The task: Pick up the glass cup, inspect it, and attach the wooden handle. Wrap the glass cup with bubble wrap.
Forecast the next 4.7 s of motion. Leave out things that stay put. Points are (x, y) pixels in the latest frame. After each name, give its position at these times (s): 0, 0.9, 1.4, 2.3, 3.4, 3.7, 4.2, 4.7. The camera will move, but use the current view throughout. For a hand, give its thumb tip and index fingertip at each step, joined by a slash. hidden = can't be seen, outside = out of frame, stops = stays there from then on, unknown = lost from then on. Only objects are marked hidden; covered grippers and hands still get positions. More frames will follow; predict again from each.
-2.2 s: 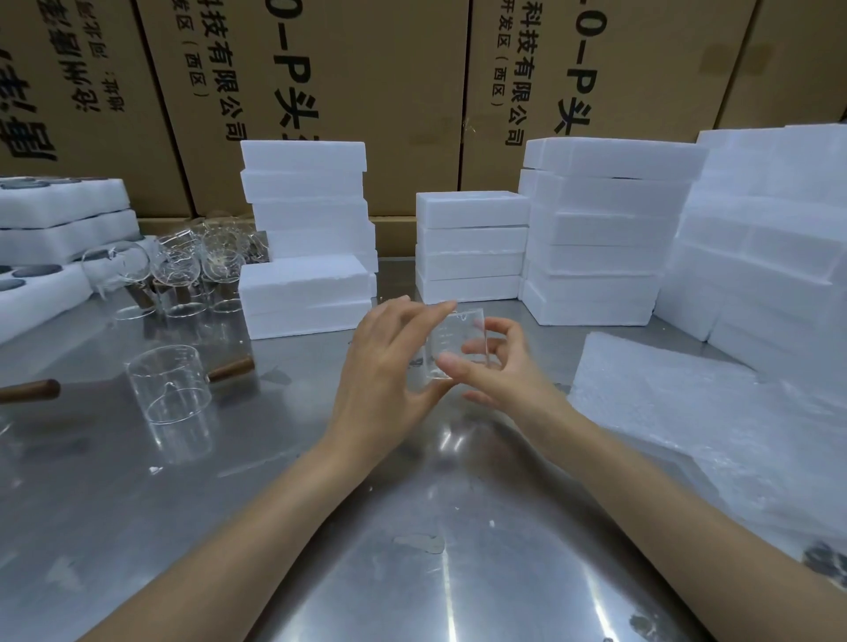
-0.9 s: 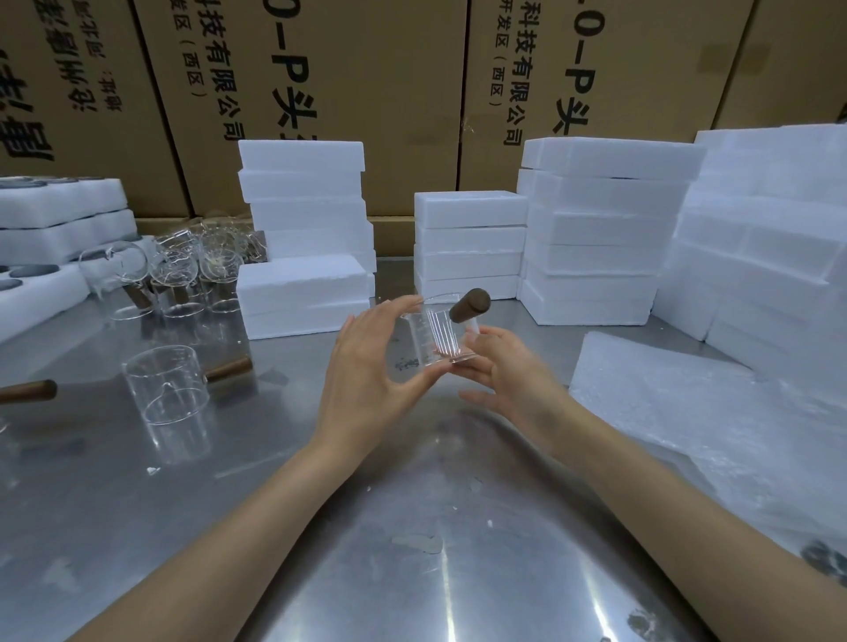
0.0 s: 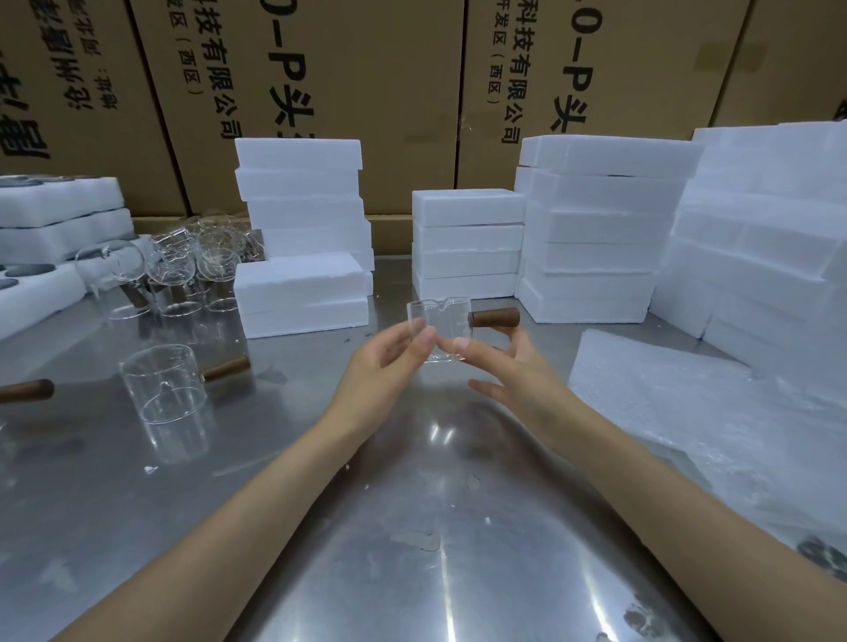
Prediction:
glass cup with wooden handle: (439, 330) (452, 373) (453, 373) (452, 372) hidden hidden (458, 379) (452, 362)
bubble wrap bag: (699, 408) (699, 408) (684, 396) (726, 360) (503, 326) (465, 293) (383, 339) (337, 360)
left hand: (431, 334)/(433, 325) (449, 384)/(445, 355) (450, 371)/(425, 329) (459, 375)/(435, 334) (439, 314)/(427, 370) (418, 331)/(431, 326) (318, 313)/(322, 315) (412, 355)/(375, 378)
right hand: (449, 340)/(476, 320) (506, 344)/(498, 353) (543, 367)/(542, 342) (646, 293)/(642, 291) (447, 338)/(402, 344) (410, 364)/(394, 354) (513, 323)/(513, 333) (488, 336)/(499, 356)

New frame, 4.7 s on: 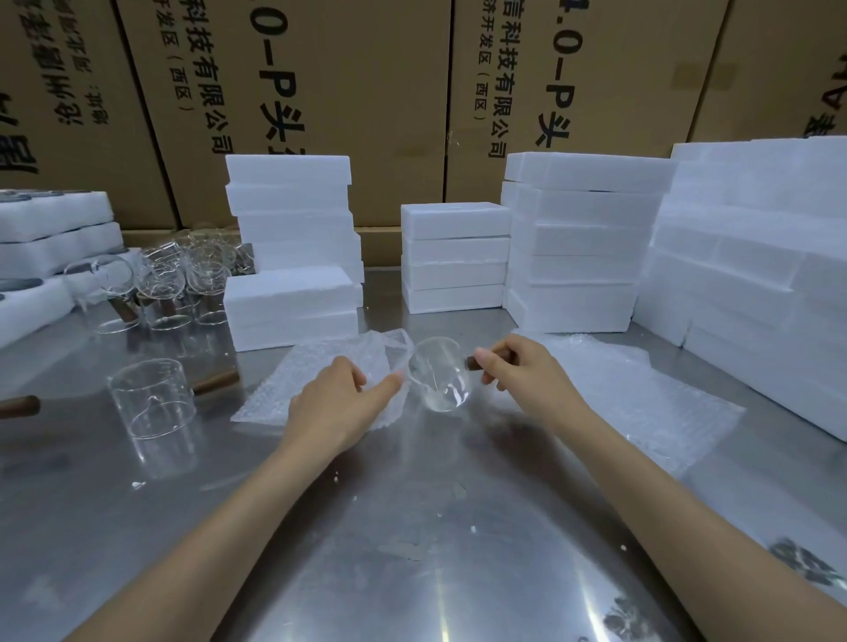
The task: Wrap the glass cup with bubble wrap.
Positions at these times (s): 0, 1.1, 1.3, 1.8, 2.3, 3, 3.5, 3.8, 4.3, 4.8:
glass cup with wooden handle: (439, 373) (420, 370) (415, 384) (432, 389) (435, 362) (450, 340) (444, 352) (442, 365) (398, 365) (407, 367)
bubble wrap bag: (324, 373) (358, 349) (380, 368) (351, 357) (451, 368) (470, 370) (485, 378) (497, 382) (441, 356) (434, 314)
left hand: (400, 367)/(365, 390) (387, 332)/(400, 330) (395, 327)/(408, 320) (439, 334)/(462, 320) (417, 332)/(429, 283) (434, 415)/(436, 371) (408, 387)/(415, 298) (446, 406)/(435, 319) (424, 375)/(394, 351) (405, 362)/(401, 339)
right hand: (474, 347)/(485, 366) (465, 348)/(460, 353) (455, 357)/(452, 360) (429, 365)/(431, 355) (465, 350)/(455, 338) (472, 344)/(465, 353) (491, 366)/(490, 356) unknown

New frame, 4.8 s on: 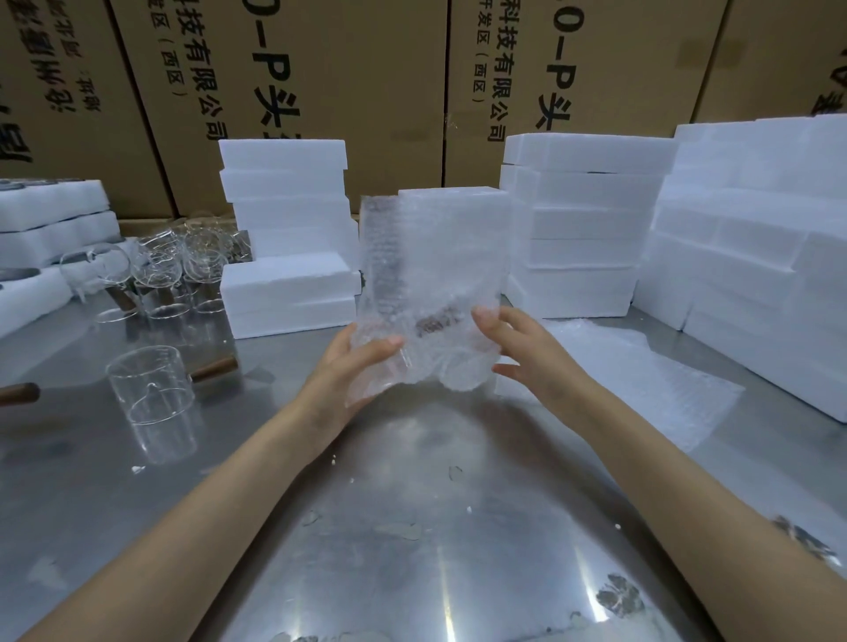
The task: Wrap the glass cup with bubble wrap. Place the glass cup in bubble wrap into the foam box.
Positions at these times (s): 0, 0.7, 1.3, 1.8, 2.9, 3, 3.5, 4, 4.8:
glass cup with wooden handle: (404, 352) (441, 391) (423, 398) stops
bubble wrap bag: (430, 298) (450, 353) (406, 362) (418, 376) (422, 388) (421, 388) (421, 389) stops
white foam box base: (291, 316) (291, 316) (291, 316) (291, 316) (291, 316) (291, 316) (291, 316) (291, 316) (303, 303)
left hand: (401, 347)/(397, 324) (455, 419)/(456, 378) (442, 404)/(441, 355) (427, 348)/(406, 316) (436, 390)/(424, 392) (440, 394)/(430, 396) (432, 385)/(406, 398) (311, 308)/(288, 289) (257, 286)/(241, 294)
right hand: (477, 308)/(467, 313) (479, 340)/(489, 348) (433, 389)/(417, 360) (425, 371)/(436, 389) (447, 390)/(413, 383) (450, 390)/(418, 383) (464, 384)/(423, 386) (486, 322)/(467, 325) (341, 271)/(361, 282)

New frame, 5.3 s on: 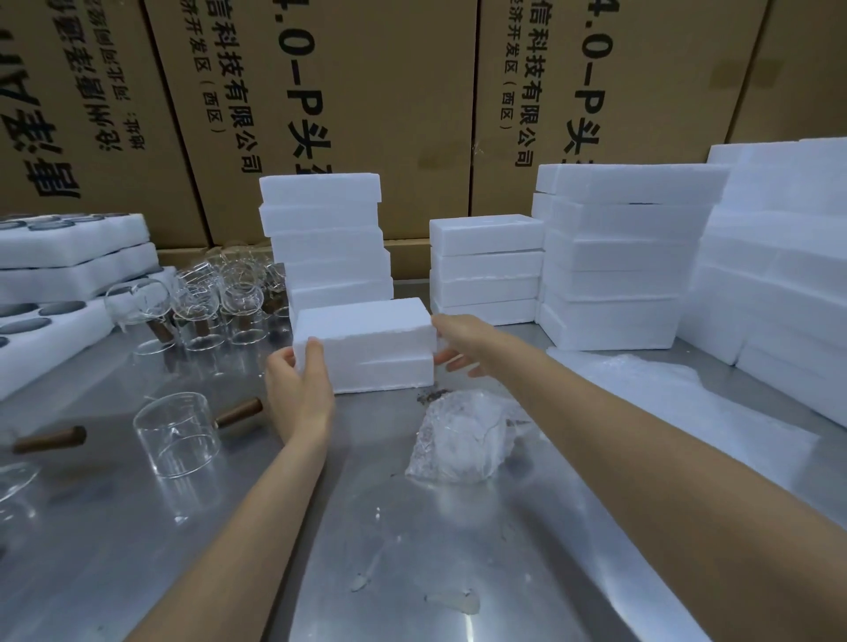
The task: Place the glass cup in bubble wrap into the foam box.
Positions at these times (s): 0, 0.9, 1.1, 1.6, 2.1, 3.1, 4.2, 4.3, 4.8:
glass cup with wooden handle: (468, 434) (468, 434) (468, 434) (468, 434) (496, 462) (430, 397) hidden hidden hidden
bubble wrap bag: (463, 437) (463, 437) (463, 437) (463, 437) (484, 469) (426, 395) hidden hidden hidden
white foam box lid: (364, 331) (480, 381) (479, 380) (373, 305) (302, 311) (343, 303) (460, 367) (462, 370) (467, 376)
white foam box base: (376, 373) (477, 441) (483, 443) (470, 449) stops
left hand: (307, 339)/(297, 350) (424, 380)/(389, 355) (433, 401)/(392, 349) (335, 336)/(350, 329) (267, 348)/(332, 353) (303, 338)/(348, 340) (423, 393)/(378, 327) (425, 393)/(378, 325) (437, 402)/(391, 330)
right hand: (434, 318)/(436, 337) (563, 357)/(571, 399) (564, 362)/(569, 400) (538, 368)/(538, 375) (483, 472)/(467, 409) (414, 404)/(405, 362) (538, 327)/(515, 344) (537, 332)/(517, 348) (546, 339)/(539, 358)

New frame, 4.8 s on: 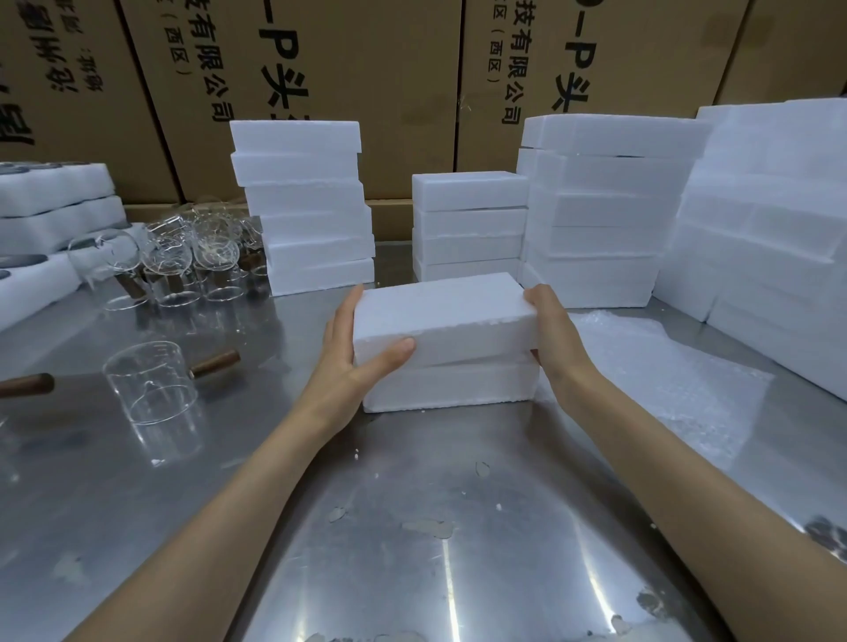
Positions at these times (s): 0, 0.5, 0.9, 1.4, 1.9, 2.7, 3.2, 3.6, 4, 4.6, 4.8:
white foam box lid: (445, 319) (445, 330) (446, 329) (445, 329) (443, 326) (442, 165) (456, 111) (463, 134) (462, 134) (470, 132) (470, 132)
white foam box base: (450, 385) (450, 385) (450, 385) (448, 388) (446, 385) (440, 206) (455, 143) (462, 164) (462, 163) (469, 162) (469, 162)
left hand: (415, 347)/(370, 279) (411, 346)/(373, 284) (413, 355)/(372, 283) (377, 312)/(369, 284) (405, 313)/(391, 316) (413, 151)/(401, 184) (425, 77)/(446, 123) (436, 93)/(456, 140) (422, 115)/(457, 155) (367, 230)/(378, 238) (340, 300)/(334, 295)
right hand: (525, 289)/(517, 307) (526, 306)/(539, 323) (527, 291)/(508, 269) (512, 302)/(491, 280) (512, 301)/(493, 279) (473, 229)/(463, 132) (496, 154)/(477, 85) (502, 160)/(482, 110) (502, 149)/(483, 114) (487, 173)/(477, 124) (478, 278)/(469, 227)

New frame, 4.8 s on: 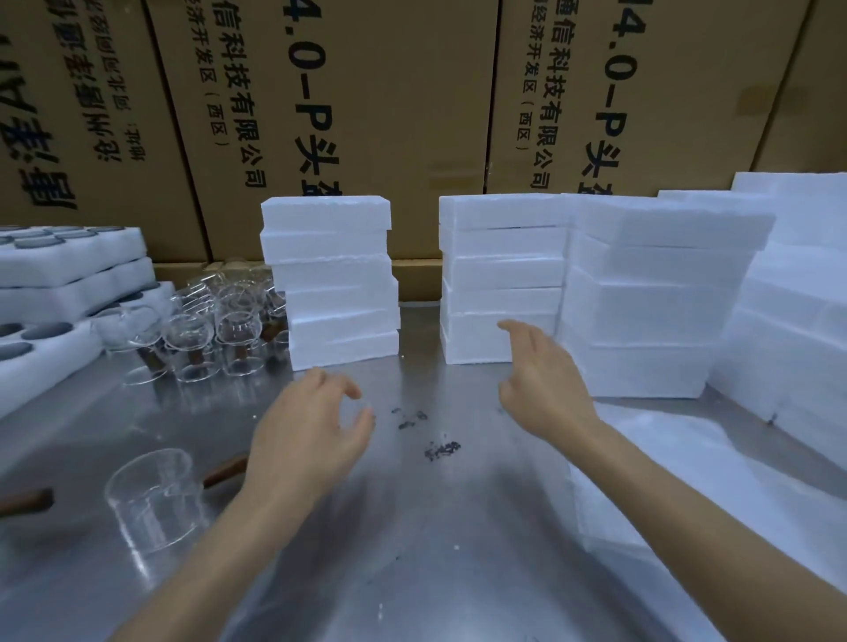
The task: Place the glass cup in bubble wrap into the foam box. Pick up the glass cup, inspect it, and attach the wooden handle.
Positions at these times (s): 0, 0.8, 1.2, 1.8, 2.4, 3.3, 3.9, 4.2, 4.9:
glass cup with wooden handle: (156, 500) (268, 450) (425, 428) (486, 449) (458, 450) (458, 460) (459, 475) (481, 465) (480, 465)
left hand: (364, 406)/(359, 396) (284, 469)/(272, 389) (448, 397)/(405, 369) (447, 416)/(468, 418) (480, 487)/(459, 416) (496, 481)/(464, 427) (450, 427)/(463, 425) (453, 447)/(472, 424) (508, 519)/(478, 432)
right hand: (515, 376)/(504, 318) (499, 467)/(491, 419) (492, 429)/(483, 406) (446, 473)/(493, 424) (486, 472)/(499, 387) (523, 415)/(509, 451) (520, 414)/(512, 452) (537, 420)/(527, 450) (537, 429)/(522, 452)

